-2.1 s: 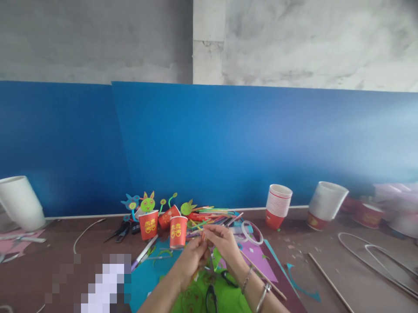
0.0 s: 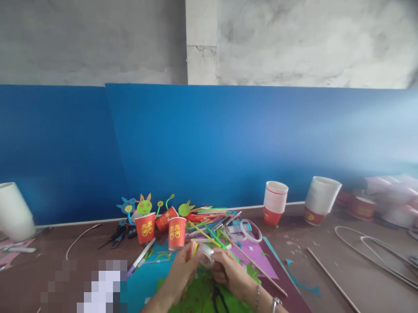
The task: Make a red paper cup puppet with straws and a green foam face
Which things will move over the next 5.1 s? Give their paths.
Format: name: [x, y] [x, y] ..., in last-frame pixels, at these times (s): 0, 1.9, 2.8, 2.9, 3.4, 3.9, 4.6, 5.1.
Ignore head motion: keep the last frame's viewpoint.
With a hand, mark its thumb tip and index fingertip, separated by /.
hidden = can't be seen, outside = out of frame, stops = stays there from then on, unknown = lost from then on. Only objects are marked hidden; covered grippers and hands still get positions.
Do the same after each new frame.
bundle of yellow and orange straws: [193, 252] [191, 259] [190, 275] [189, 276] [188, 276] [190, 274] [191, 276] [192, 270]
left hand: [203, 249]/[204, 247] [203, 250]/[203, 249] [200, 253]/[198, 256] [198, 250]/[197, 257] [198, 247]/[194, 261] [201, 247]/[197, 256] [197, 247]/[197, 256] [205, 250]/[202, 257]
right hand: [210, 256]/[217, 261] [202, 259]/[208, 275] [205, 262]/[203, 265] [207, 261]/[204, 264] [206, 259]/[205, 267] [204, 255]/[207, 269] stops

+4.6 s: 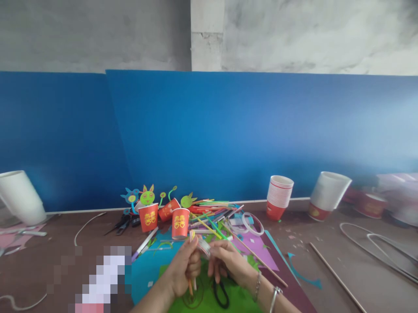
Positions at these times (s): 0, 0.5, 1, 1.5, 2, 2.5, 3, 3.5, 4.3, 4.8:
bundle of yellow and orange straws: [192, 263] [193, 258] [193, 259] [193, 259] [193, 259] [193, 258] [192, 255] [193, 256] [191, 249] [192, 248]
small clear tape roll: [204, 248] [207, 249] [207, 249] [208, 250] [207, 250] [207, 251] [206, 248] [208, 251] [209, 240] [206, 245]
left hand: [198, 237]/[198, 245] [206, 240]/[203, 246] [203, 241]/[202, 244] [205, 241]/[203, 246] [204, 240]/[202, 245] [204, 240]/[203, 245] [202, 238]/[201, 243] [205, 241]/[203, 246] [206, 243]/[203, 241] [202, 240]/[198, 250]
right hand: [207, 248]/[207, 259] [206, 246]/[208, 259] [208, 250]/[207, 257] [211, 253]/[205, 260] [210, 250]/[204, 257] [211, 254]/[205, 260] [205, 251]/[202, 253] [207, 255]/[203, 257] [205, 247]/[208, 249] [204, 250]/[206, 253]

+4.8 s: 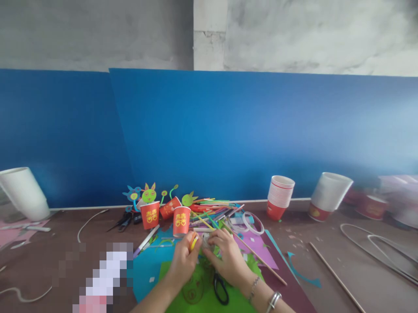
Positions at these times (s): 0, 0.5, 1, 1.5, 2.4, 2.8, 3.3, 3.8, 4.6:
bundle of yellow and orange straws: [193, 246] [193, 245] [195, 251] [204, 262] [204, 263] [204, 263] [197, 255] [201, 246] hidden
small clear tape roll: [207, 243] [207, 244] [218, 233] [215, 233] [215, 233] [215, 232] [217, 237] [213, 239] [214, 243]
left hand: [203, 238]/[199, 248] [205, 239]/[202, 247] [201, 233]/[206, 240] [213, 243]/[215, 251] [214, 244]/[216, 253] [215, 245]/[216, 253] [207, 237]/[208, 245] [204, 240]/[206, 252] [203, 246]/[208, 253]
right hand: [205, 248]/[207, 250] [208, 249]/[202, 244] [216, 227]/[215, 229] [211, 237]/[212, 227] [210, 237]/[213, 226] [210, 237]/[213, 227] [215, 229]/[213, 232] [211, 239]/[209, 230] [211, 239]/[210, 233]

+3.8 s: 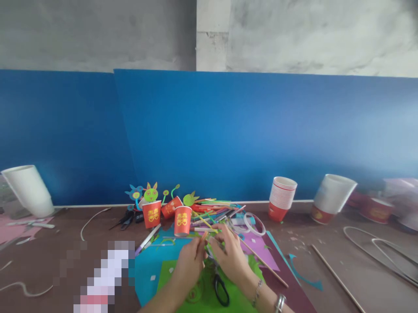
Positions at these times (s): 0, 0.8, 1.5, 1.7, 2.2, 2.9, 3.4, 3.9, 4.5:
bundle of yellow and orange straws: [202, 246] hidden hidden hidden [204, 244] [205, 243] [211, 253] [209, 264] [212, 262]

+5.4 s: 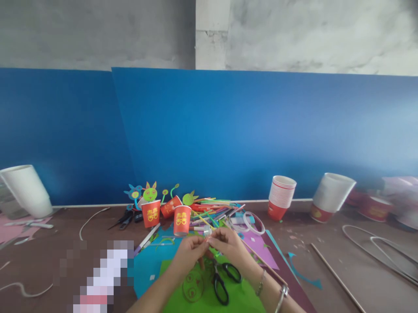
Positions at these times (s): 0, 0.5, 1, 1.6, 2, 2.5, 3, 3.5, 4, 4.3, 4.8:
bundle of yellow and orange straws: [203, 256] [203, 256] [215, 268] [212, 271] [203, 256] [197, 254] [197, 249] [193, 254] [193, 249] [191, 261] [196, 250]
small clear tape roll: [207, 233] [210, 234] [210, 242] [208, 239] [209, 242] [210, 244] [209, 248] [208, 250] [209, 247] [208, 247] [207, 244]
left hand: [213, 240]/[210, 250] [213, 239]/[212, 251] [225, 260]/[218, 281] [222, 258]/[217, 275] [210, 241]/[208, 253] [206, 237]/[204, 246] [206, 233]/[203, 244] [206, 235]/[202, 244] [205, 233]/[203, 239] [205, 234]/[203, 233] [204, 245]/[209, 236]
right hand: [208, 239]/[213, 243] [211, 232]/[217, 243] [209, 237]/[217, 248] [206, 238]/[213, 247] [207, 246]/[218, 250] [212, 250]/[222, 252] [214, 255]/[219, 253] [215, 262]/[214, 257] [209, 255]/[215, 254] [208, 254]/[214, 255] [204, 246]/[209, 253]

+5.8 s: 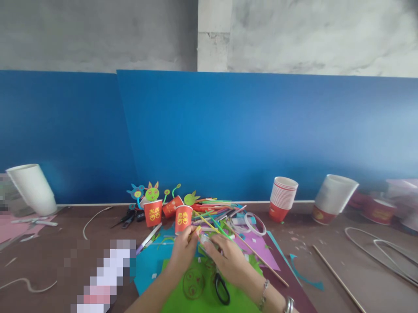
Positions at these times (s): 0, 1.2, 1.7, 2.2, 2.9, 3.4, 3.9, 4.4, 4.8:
bundle of yellow and orange straws: [195, 237] [196, 244] [195, 247] [192, 256] [196, 239] [196, 239] [194, 239] [193, 240] [193, 256]

